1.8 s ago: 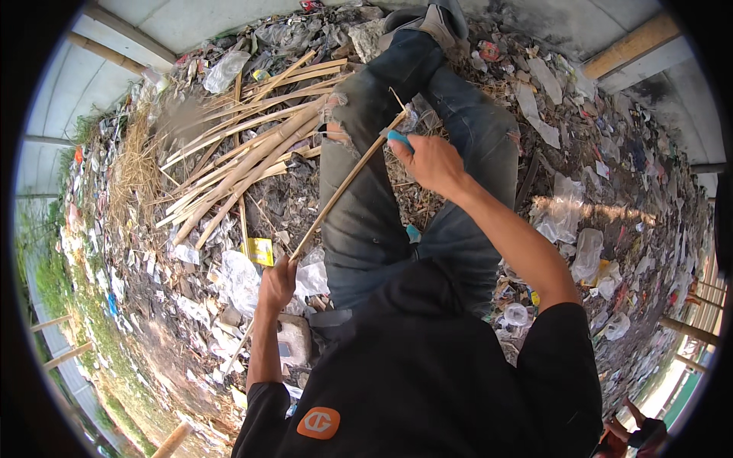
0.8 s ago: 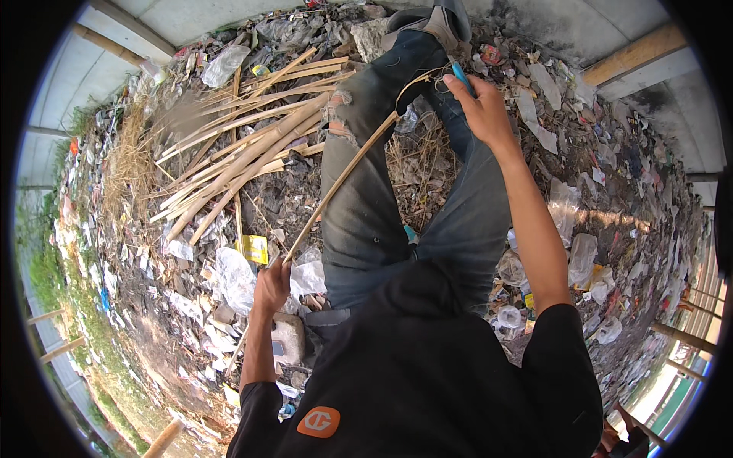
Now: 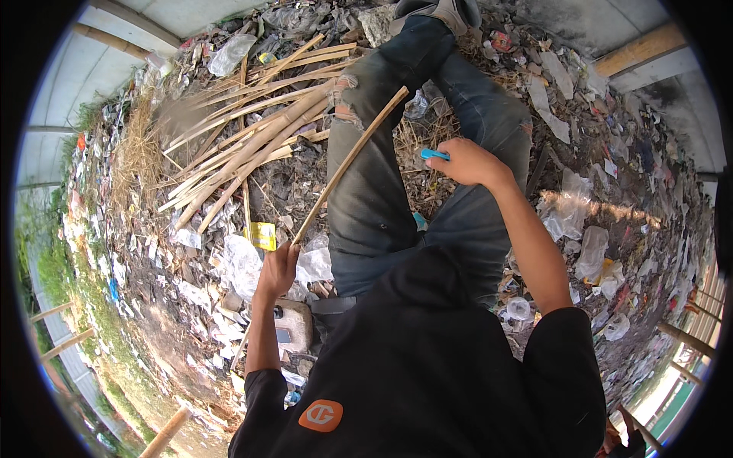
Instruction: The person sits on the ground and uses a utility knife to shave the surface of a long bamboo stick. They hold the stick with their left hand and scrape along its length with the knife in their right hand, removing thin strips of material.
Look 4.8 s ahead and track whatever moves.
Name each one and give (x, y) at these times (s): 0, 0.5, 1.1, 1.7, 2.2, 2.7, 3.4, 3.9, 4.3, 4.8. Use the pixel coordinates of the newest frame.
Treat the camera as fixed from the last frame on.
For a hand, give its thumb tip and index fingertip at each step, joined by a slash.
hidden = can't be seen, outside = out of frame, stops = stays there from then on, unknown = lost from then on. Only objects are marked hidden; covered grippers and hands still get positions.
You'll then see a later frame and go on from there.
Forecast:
long bamboo stick: (315, 210) (320, 210) (320, 208) (318, 208) (318, 206) (333, 195) (353, 169) stops
blue utility knife: (436, 155) (428, 92) (405, 127) (414, 103) (410, 102) (387, 128) (375, 155) (381, 148) (372, 147) (400, 136)
left hand: (296, 246)/(292, 256) (308, 233)/(302, 247) (304, 234)/(302, 238) (303, 233)/(300, 238) (307, 225)/(302, 232) (323, 212)/(318, 220) (350, 177)/(343, 188) stops
right hand: (429, 147)/(446, 151) (400, 98)/(415, 109) (407, 114)/(411, 124) (411, 97)/(423, 112) (400, 100)/(415, 119) (381, 125)/(399, 141) (369, 149)/(386, 168) (377, 142)/(386, 159) (355, 160)/(376, 163) (386, 132)/(397, 147)

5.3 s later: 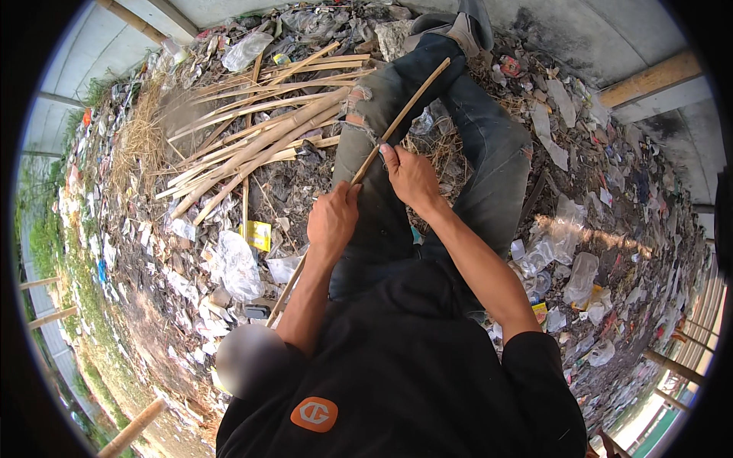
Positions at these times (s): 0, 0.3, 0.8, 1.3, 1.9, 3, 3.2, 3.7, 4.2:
blue utility knife: (388, 152) (380, 165) (382, 163) (379, 165) (380, 165) (390, 155) (382, 157) (395, 162) (400, 161)
left hand: (357, 187)/(347, 195) (355, 187)/(345, 197) (354, 185)/(344, 196) (359, 182)/(349, 192) (361, 181)/(350, 191) (359, 184)/(347, 191) (359, 185)/(348, 191) (364, 183)/(352, 198) (363, 178)/(370, 195)
right hand: (382, 149)/(394, 163) (374, 161)/(388, 177) (374, 160)/(389, 177) (374, 159)/(387, 181) (377, 157)/(392, 182) (370, 162)/(386, 173) (365, 167)/(386, 170) (371, 177)/(384, 179) (382, 182)/(391, 185)

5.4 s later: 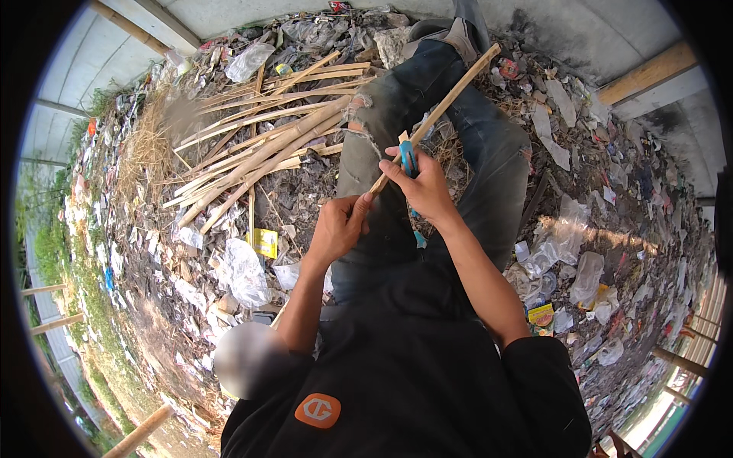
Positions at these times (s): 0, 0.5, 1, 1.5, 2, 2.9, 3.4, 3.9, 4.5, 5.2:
long bamboo stick: (377, 187) (367, 185) (360, 191) (352, 202) (331, 248) (338, 228) (351, 210) (361, 198) (362, 179) (370, 189)
blue utility knife: (409, 161) (384, 190) (378, 197) (369, 204) (409, 182) (459, 138) (399, 173) (458, 117) (370, 211) (377, 216)
left hand: (367, 194)/(369, 209) (361, 195)/(356, 195) (356, 202)/(350, 198) (349, 215)/(343, 207) (323, 262)/(319, 255) (328, 245)/(321, 236) (339, 232)/(331, 219) (343, 233)/(335, 218) (340, 219)/(337, 206) (352, 228)/(348, 219)
right hand: (385, 163)/(392, 162) (381, 189)/(398, 204) (371, 199)/(390, 209) (362, 208)/(384, 215) (398, 183)/(409, 196) (447, 140)/(457, 158) (364, 186)/(381, 173) (420, 118)/(418, 131) (359, 222)/(382, 216) (371, 218)/(404, 221)

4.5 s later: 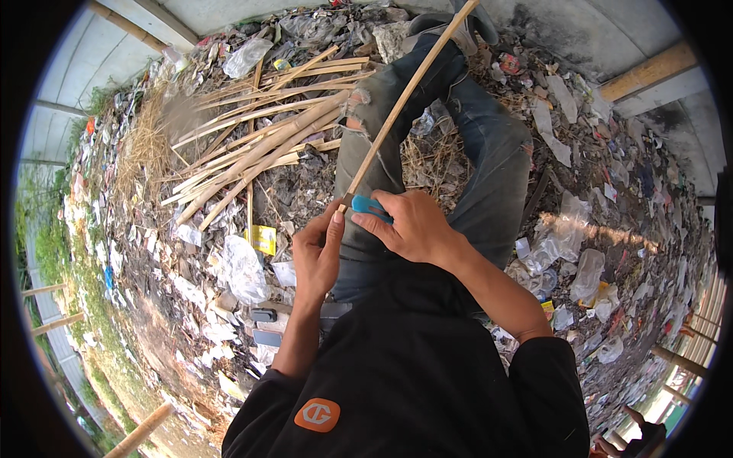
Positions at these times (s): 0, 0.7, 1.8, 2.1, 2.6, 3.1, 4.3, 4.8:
long bamboo stick: (361, 174) (369, 184) (348, 211) (342, 216) stops
blue utility knife: (369, 207) (376, 212) (481, 81) (494, 87) (488, 124) (481, 77) (441, 125) (445, 122)
left hand: (339, 216)/(335, 202) (351, 224)/(347, 215) (330, 245)/(323, 231) (322, 248)/(315, 236) (315, 246)/(307, 238) (324, 249)/(315, 239) (319, 240)/(312, 231) (327, 234)/(319, 226)
right hand: (357, 218)/(382, 213) (370, 215)/(403, 218) (467, 80)/(484, 107) (480, 88)/(497, 107) (488, 121)/(505, 124) (458, 78)/(468, 83) (440, 124)/(446, 145) (440, 117)/(444, 145)

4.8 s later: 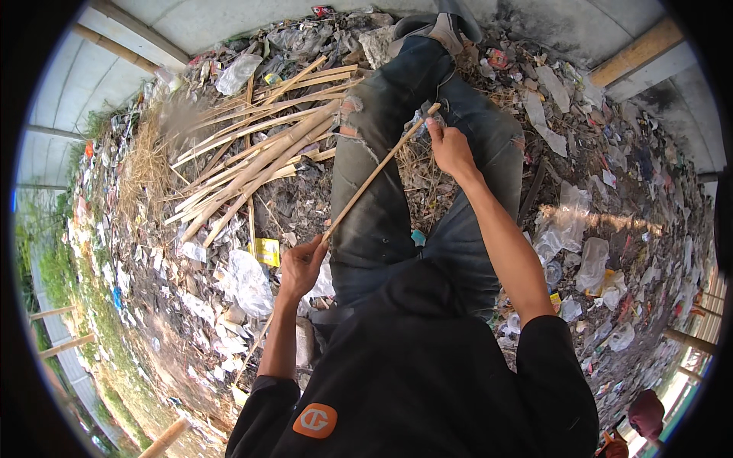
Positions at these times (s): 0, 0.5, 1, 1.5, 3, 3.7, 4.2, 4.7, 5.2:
long bamboo stick: (333, 226) (335, 224) (335, 226) (345, 221) (343, 216) (350, 212) (348, 212) (355, 209) (348, 204)
blue utility knife: (432, 124) (432, 116) (426, 121) (399, 169) (383, 174) (369, 203) (379, 190) (406, 162) (389, 197)
left hand: (325, 244)/(317, 236) (329, 240)/(322, 233) (329, 241)/(321, 233) (336, 238)/(330, 229) (334, 235)/(328, 227) (346, 221)/(341, 224) (346, 222)/(338, 230) (344, 237)/(336, 218) (335, 232)/(332, 223)
right hand: (426, 119)/(434, 146) (428, 109)/(435, 137) (422, 115)/(430, 143) (393, 165)/(409, 183) (380, 169)/(395, 191) (366, 198)/(386, 220) (374, 190)/(388, 214) (384, 170)/(395, 177) (371, 206)/(381, 199)

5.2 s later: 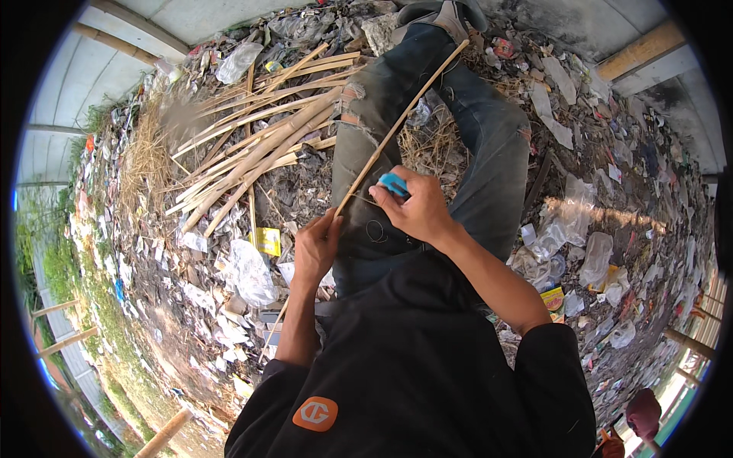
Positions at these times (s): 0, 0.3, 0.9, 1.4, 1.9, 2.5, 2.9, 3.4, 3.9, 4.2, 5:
long bamboo stick: (352, 191) (353, 187) (351, 192) (350, 192) (351, 193) (353, 190) (360, 187) (358, 183) (358, 182) (358, 190) (352, 207)
blue utility knife: (394, 185) (415, 128) (391, 154) (383, 165) (396, 146) (394, 150) (412, 131) (388, 182) (360, 213) (368, 202) (407, 177)
left hand: (338, 220)/(335, 210) (336, 218)/(332, 211) (338, 212)/(334, 214) (339, 214)/(335, 216) (341, 216)/(336, 215) (340, 214)/(336, 213) (344, 219)/(338, 207) (339, 222)/(335, 227) (340, 222)/(334, 220) (329, 253)/(323, 255) (310, 285)/(307, 282)
right hand: (375, 194)/(386, 187) (416, 122)/(427, 147) (389, 143)/(408, 173) (382, 154)/(400, 186) (390, 145)/(414, 177) (391, 143)/(408, 170) (392, 133)/(394, 140) (378, 185)/(400, 193) (349, 219)/(375, 223) (355, 207)/(379, 215) (393, 178)/(413, 192)

